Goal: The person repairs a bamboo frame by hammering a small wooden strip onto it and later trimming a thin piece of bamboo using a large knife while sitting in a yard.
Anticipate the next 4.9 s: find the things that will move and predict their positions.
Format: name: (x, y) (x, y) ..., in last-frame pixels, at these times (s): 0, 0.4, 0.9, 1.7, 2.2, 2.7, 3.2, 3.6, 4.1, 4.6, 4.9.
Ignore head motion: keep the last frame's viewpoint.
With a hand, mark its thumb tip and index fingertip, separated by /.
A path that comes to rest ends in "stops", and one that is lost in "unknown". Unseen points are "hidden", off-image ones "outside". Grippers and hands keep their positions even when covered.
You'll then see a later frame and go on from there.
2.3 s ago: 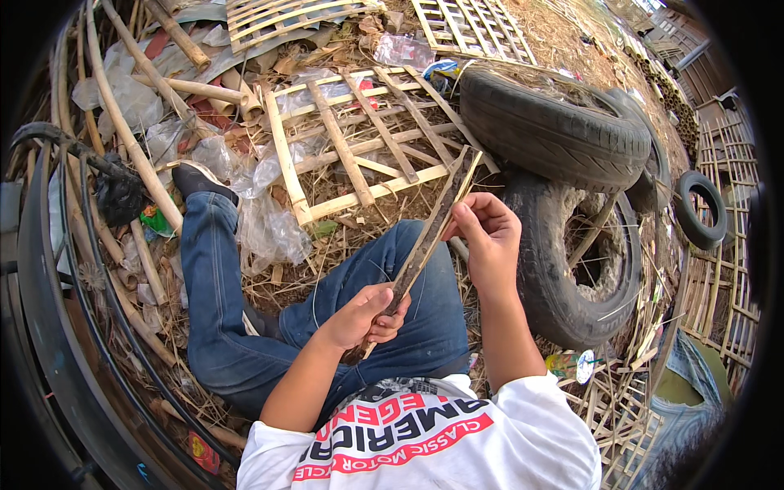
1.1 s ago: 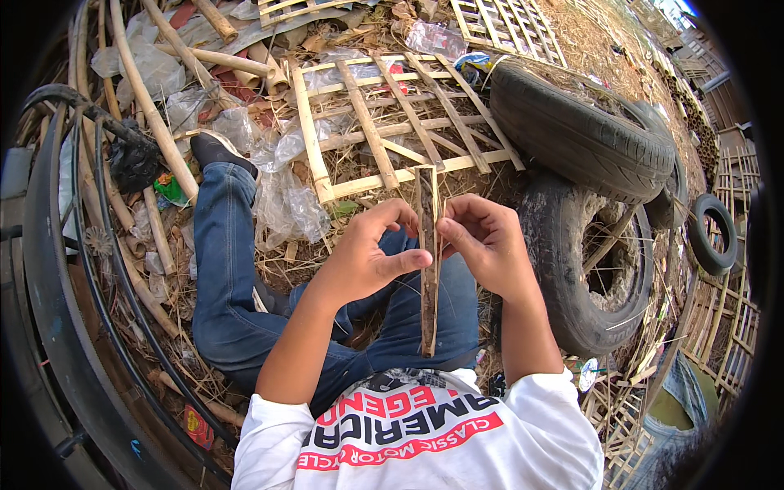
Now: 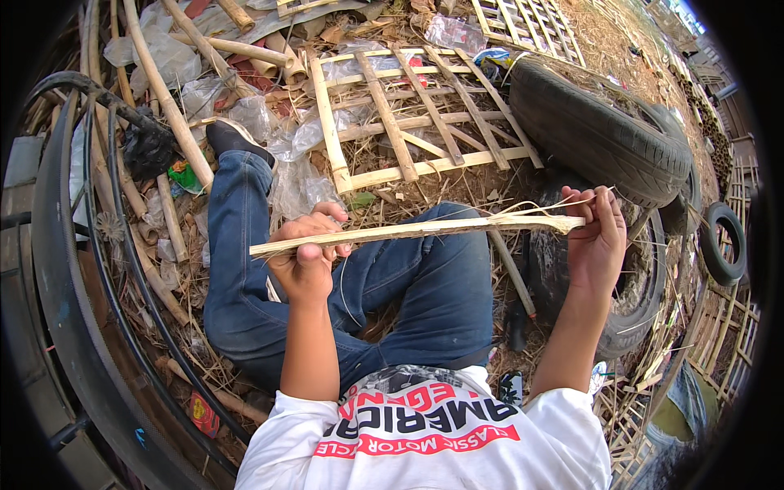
short bamboo strip: (419, 229) (397, 230) (430, 232) (458, 211) (455, 220) (449, 183) (446, 181) (436, 188) (433, 195) (458, 221) (476, 240)
machete with black handle: (516, 292) (516, 292) (516, 292) (516, 292) (521, 280) (510, 322) (559, 362) (551, 284) (515, 285) (487, 266) (459, 223)
left hand: (308, 251)/(323, 247) (311, 275)/(321, 251) (388, 275)/(381, 258) (402, 252)/(424, 278) (439, 320)/(427, 283) (435, 262)/(415, 259) (421, 258)/(401, 261) (430, 279)/(405, 277) (428, 283)/(406, 279) (438, 284)/(417, 283) (447, 287)/(428, 294)
right hand: (604, 193)/(597, 193) (588, 194)/(553, 178) (455, 239)/(443, 223) (500, 302)/(509, 296) (507, 328)/(526, 321) (495, 348)/(496, 349) (598, 431)/(612, 409) (618, 402)/(638, 359) (616, 378)/(627, 336) (588, 337)/(599, 311) (534, 292)/(563, 273)

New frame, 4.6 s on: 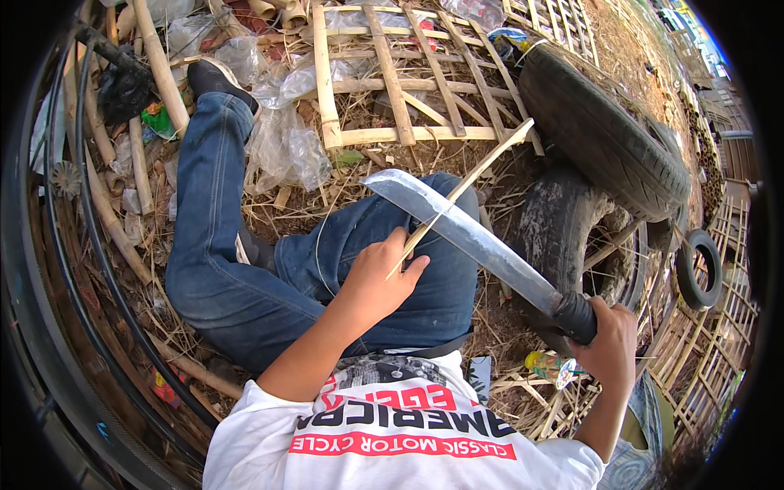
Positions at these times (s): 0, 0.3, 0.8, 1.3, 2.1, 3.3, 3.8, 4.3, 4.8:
short bamboo strip: (454, 195) (466, 219) (466, 221) (456, 175) (475, 199) (485, 221) (485, 214) (472, 199) (477, 183)
machete with black handle: (492, 254) (467, 204) (491, 188) (569, 164) (444, 197) (478, 189) (471, 192) (527, 142) (529, 123)
left hand: (424, 261)/(402, 257) (434, 266)/(412, 270) (437, 265)/(410, 275) (446, 267)/(414, 263) (461, 281)/(432, 274) (467, 290)/(440, 285) (462, 291)/(437, 285) (458, 285)/(430, 281) (464, 276)/(436, 268)
right hand: (573, 335)/(588, 312) (524, 281)/(556, 267) (531, 271)/(564, 261) (551, 269)/(566, 265) (507, 264)/(537, 245) (539, 254)/(569, 245) (531, 260)/(562, 251) (560, 231)/(589, 230) (576, 213)/(604, 217)

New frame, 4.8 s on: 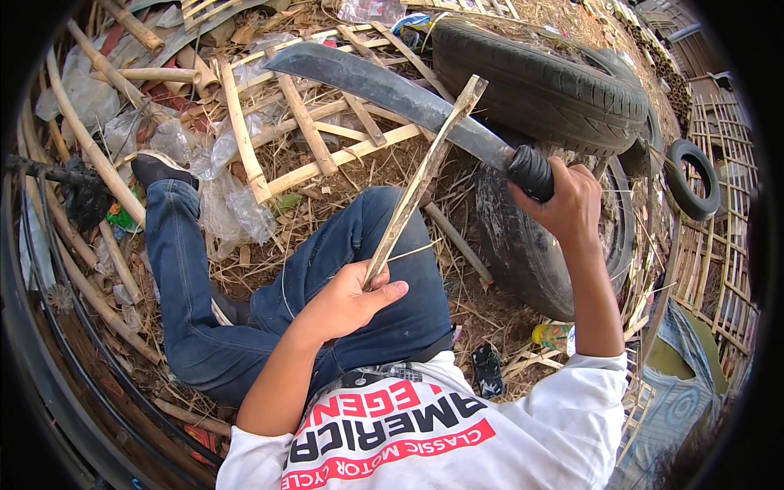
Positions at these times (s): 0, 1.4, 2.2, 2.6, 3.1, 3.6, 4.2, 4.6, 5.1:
short bamboo strip: (419, 184) (593, 267) (634, 214) (634, 214) (634, 214) (476, 188) (458, 185) (425, 182) (372, 193)
machete with black handle: (429, 111) (556, 214) (601, 243) (567, 247) (547, 241) (544, 235) (523, 208) (493, 182) (523, 145)
left hand: (405, 289)/(373, 290) (529, 180)/(522, 205) (259, 200)/(274, 211) (383, 221)/(375, 218) (450, 204)/(435, 189) (460, 221)/(446, 218) (459, 253)/(453, 249) (437, 271)/(435, 261) (387, 295)/(387, 262)
right hand: (515, 184)/(549, 178) (519, 303)/(520, 308) (552, 323)/(556, 324) (527, 325)/(530, 325) (511, 330)/(514, 332) (514, 334)/(518, 333) (472, 330)/(484, 324) (440, 315)/(443, 311) (471, 299)/(482, 289)

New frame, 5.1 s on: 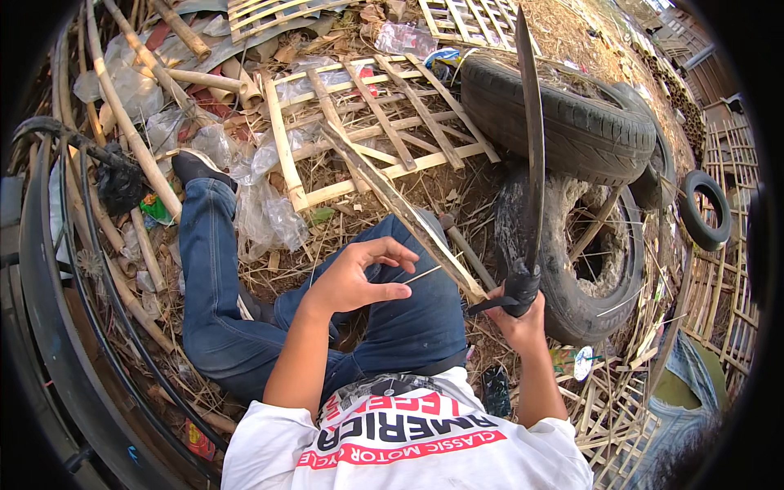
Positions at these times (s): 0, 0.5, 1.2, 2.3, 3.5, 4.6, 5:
short bamboo strip: (402, 211) (440, 266) (525, 245) (527, 260) (578, 238) (571, 200) (556, 192)
machete with black handle: (537, 171) (525, 161) (563, 193) (526, 222) (552, 243) (563, 256) (561, 249)
left hand: (412, 296)/(414, 267) (375, 267)/(381, 224) (448, 278)/(414, 254) (442, 292)/(415, 271) (544, 213)/(540, 217) (671, 244)/(641, 233) (675, 247)/(648, 245)
right hand: (486, 309)/(497, 301) (532, 304)/(539, 282) (544, 314)/(563, 301) (549, 315)/(565, 307) (531, 328)/(531, 325) stops

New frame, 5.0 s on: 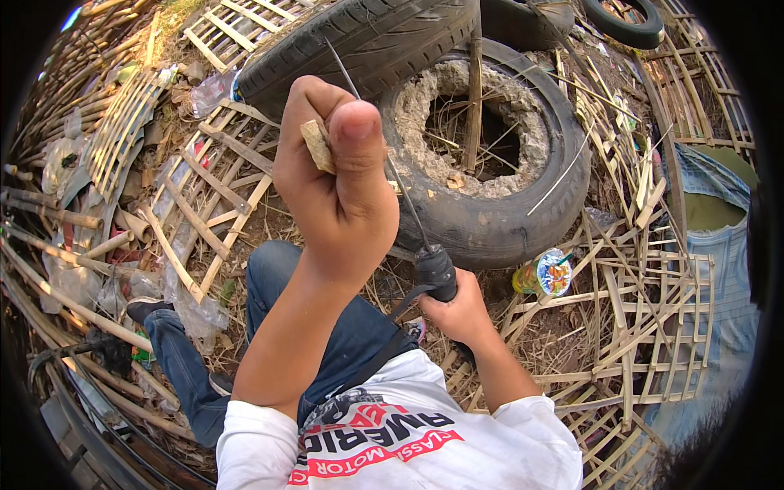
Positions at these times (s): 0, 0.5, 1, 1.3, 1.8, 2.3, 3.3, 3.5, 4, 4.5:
short bamboo strip: (320, 147) (383, 198) (375, 204) (380, 205) (367, 216) (374, 224) (264, 244) (243, 278) (231, 348) (283, 351)
machete with black handle: (399, 184) (391, 188) (379, 179) (384, 185) (386, 190) (406, 215) (414, 207) (400, 190) (357, 169) (313, 134)
left hand: (350, 105)/(360, 137) (283, 114)/(320, 167) (272, 147)/(310, 187) (268, 133)/(314, 183) (239, 156)/(299, 197) (268, 163)/(310, 207) (125, 287)/(171, 269) (113, 353)/(147, 328) (154, 403)/(181, 395) (221, 403)/(261, 346)
right hand: (421, 298)/(423, 288) (418, 296)/(424, 292) (413, 302)/(416, 294) (416, 301)/(419, 295) (419, 312)/(423, 305) (429, 318)/(434, 311) (436, 319)/(441, 310) (401, 314)/(411, 307) (307, 308)/(322, 293) (325, 297)/(330, 278)

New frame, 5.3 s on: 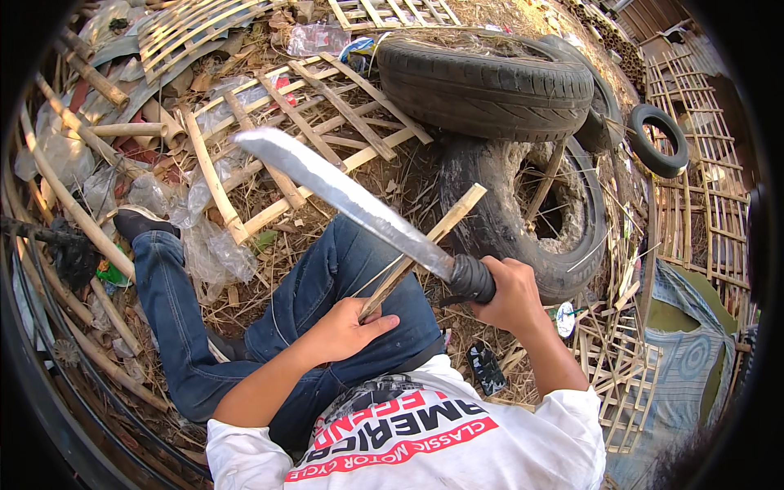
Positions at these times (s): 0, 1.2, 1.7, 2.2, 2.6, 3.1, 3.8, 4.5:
short bamboo strip: (419, 255) (427, 251) (417, 248) (404, 288) (396, 271) (400, 255) (279, 235) (263, 218)
machete with black handle: (374, 217) (390, 201) (381, 201) (365, 277) (380, 206) (424, 159) (531, 216) (445, 161)
left hand: (395, 321)/(364, 329) (413, 324)/(379, 325) (408, 329)/(376, 324) (393, 368)/(375, 345) (395, 348)/(380, 324) (387, 356)/(379, 327) (301, 253)/(296, 274) (298, 228)/(292, 243)
right hand: (479, 295)/(484, 270) (487, 286)/(497, 264) (492, 269)/(496, 245) (488, 270)/(490, 249) (499, 250)/(502, 229) (520, 219)/(524, 202) (564, 284)/(569, 270) (450, 281)/(424, 197)

